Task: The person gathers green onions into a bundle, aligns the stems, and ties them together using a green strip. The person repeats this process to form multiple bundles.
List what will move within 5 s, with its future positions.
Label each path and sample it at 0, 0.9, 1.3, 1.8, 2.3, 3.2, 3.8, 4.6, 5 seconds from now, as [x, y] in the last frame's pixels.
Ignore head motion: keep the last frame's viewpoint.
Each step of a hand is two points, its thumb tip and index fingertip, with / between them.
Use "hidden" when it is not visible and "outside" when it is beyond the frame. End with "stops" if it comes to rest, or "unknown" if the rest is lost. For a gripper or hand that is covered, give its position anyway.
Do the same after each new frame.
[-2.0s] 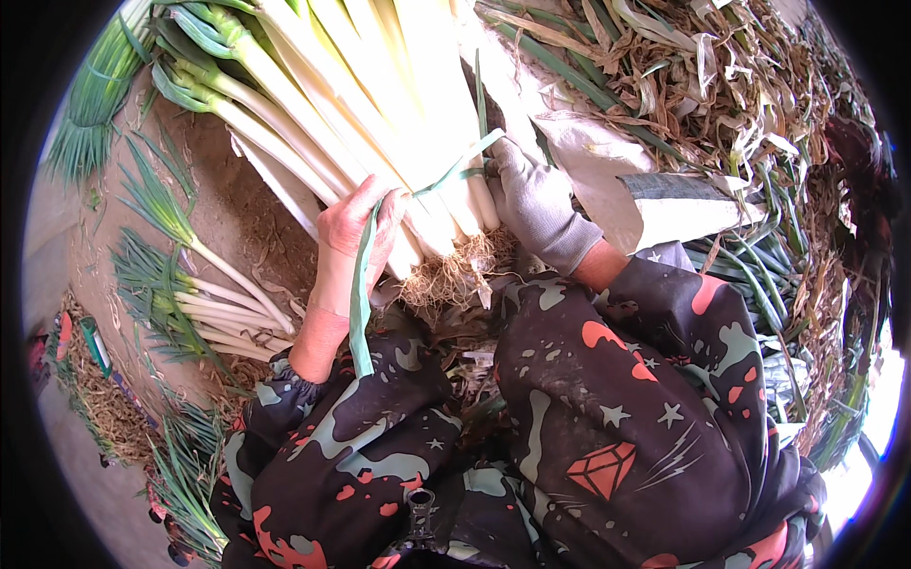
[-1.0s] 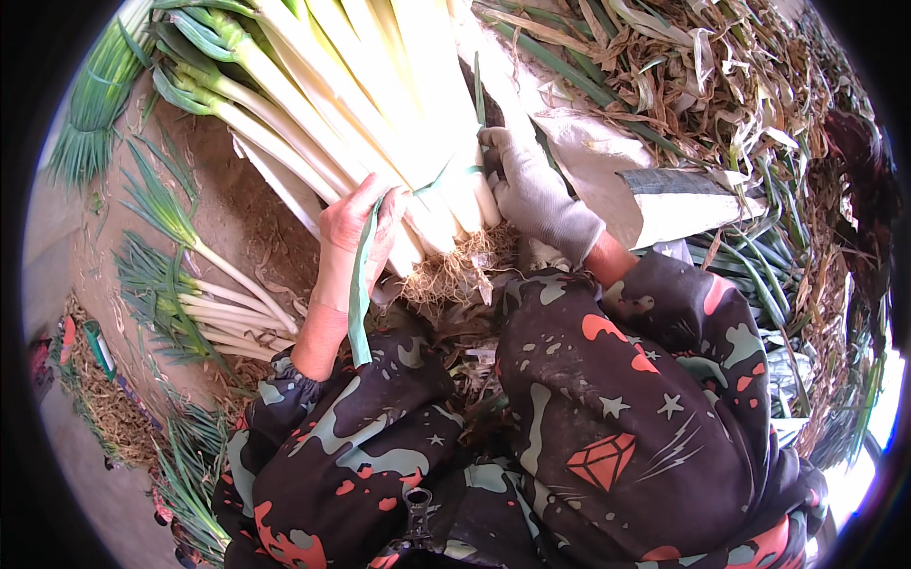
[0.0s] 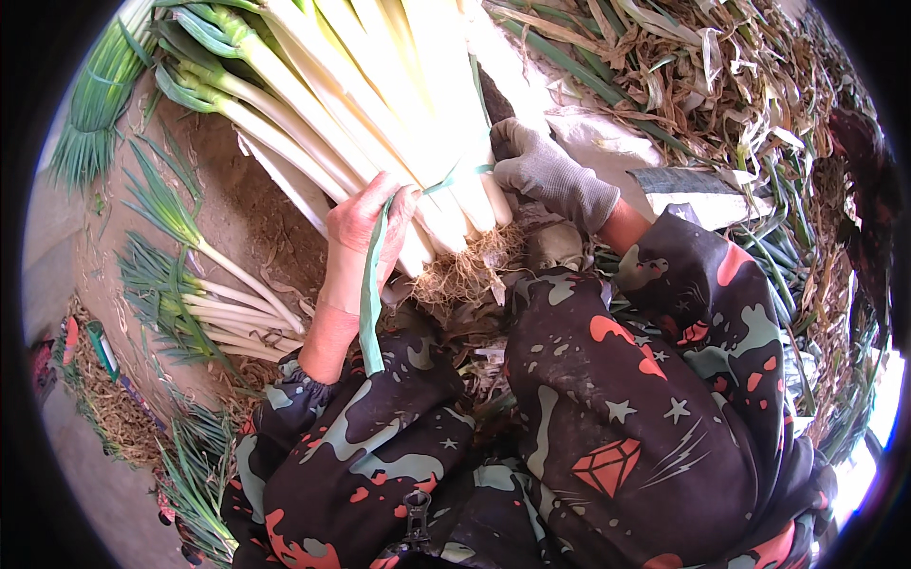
large bundle of green onions: [379, 92] [378, 95] [373, 98] [372, 100] [369, 106] [369, 110] stops
right hand: [488, 176]/[487, 150] [514, 178]/[504, 161] [465, 273]/[447, 261] [512, 178]/[495, 151] [528, 189]/[496, 170] [490, 197]/[476, 162] [496, 183]/[481, 166] [479, 167]/[463, 150] [482, 169]/[472, 158]

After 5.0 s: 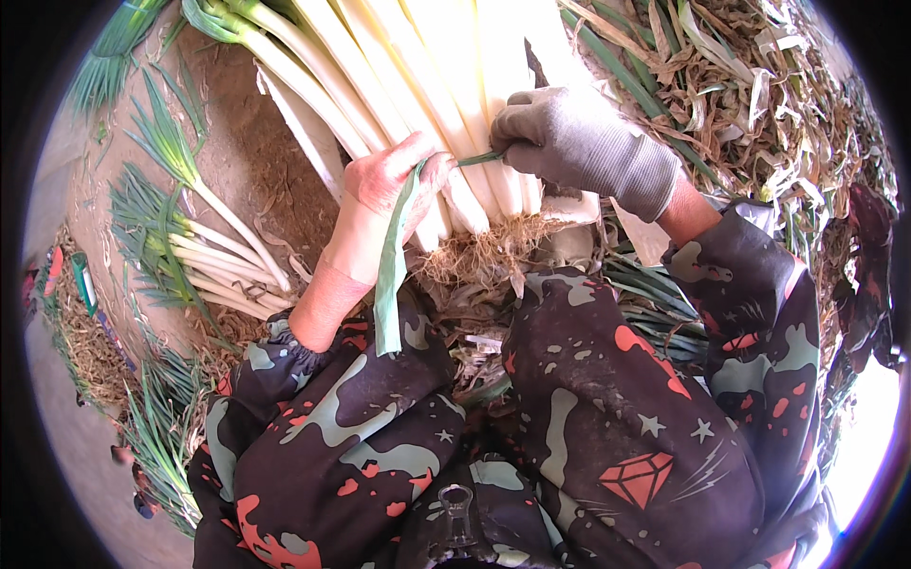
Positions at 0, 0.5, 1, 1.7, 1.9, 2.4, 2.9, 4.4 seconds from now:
large bundle of green onions: [410, 71] [410, 73] [411, 76] [413, 76] [407, 71] [408, 74] [400, 77] [398, 24]
green tying strip: [470, 161] [472, 160] [472, 160] [471, 160] [475, 159] [471, 162] [428, 166] hidden
left hand: [445, 159]/[429, 168] [436, 173]/[426, 175] [437, 151]/[433, 183] [446, 167]/[433, 169] [444, 172]/[428, 177] [456, 171]/[435, 171] [446, 180]/[443, 176] [416, 181]/[426, 173]
right hand: [517, 152]/[508, 139] [514, 158]/[509, 141] [509, 151]/[510, 131] [510, 110]/[506, 90] [527, 47]/[537, 36] [490, 76]/[512, 51] outside/[404, 45] [149, 109]/[163, 127]

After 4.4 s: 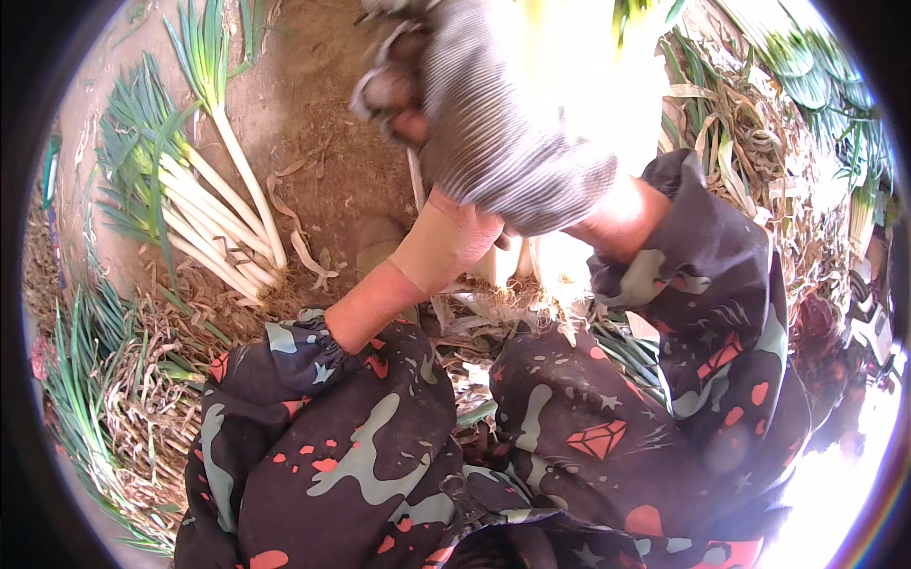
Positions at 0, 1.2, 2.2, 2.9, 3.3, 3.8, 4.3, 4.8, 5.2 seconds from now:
large bundle of green onions: [562, 78] [550, 95] [556, 105] [551, 112] [551, 115] [551, 119] [531, 123] [567, 116] [592, 112]
green tying strip: hidden [543, 196] [551, 205] [543, 210] [540, 212] [532, 208] [534, 217] [577, 221] [577, 221]
left hand: [512, 218]/[519, 214] [532, 185]/[514, 146] [512, 195]/[545, 180] [523, 210]/[535, 153] [518, 214]/[532, 164] [535, 221]/[532, 180] [443, 220]/[432, 226] [550, 120]/[566, 109] [626, 52]/[633, 49]
right hand: outside/[375, 19] [540, 210]/[531, 202] [554, 212]/[541, 203] [563, 205]/[552, 204] [564, 202]/[551, 201] [558, 207]/[544, 203] [600, 219]/[590, 225] [591, 277]/[598, 264] [559, 281]/[567, 270]

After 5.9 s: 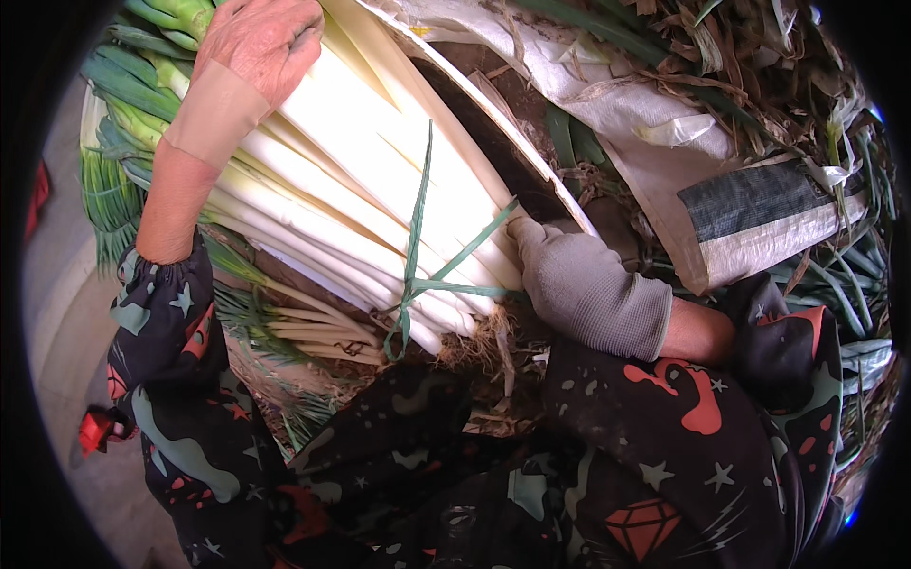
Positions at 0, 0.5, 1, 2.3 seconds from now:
large bundle of green onions: [342, 164] [341, 178] [346, 175] [331, 140]
left hand: [302, 32]/[305, 21] [295, 43]/[293, 26] [290, 43]/[294, 23] outside
right hand: [531, 264]/[529, 241] [517, 266]/[517, 276] [514, 256]/[510, 270] [540, 240]/[543, 224]

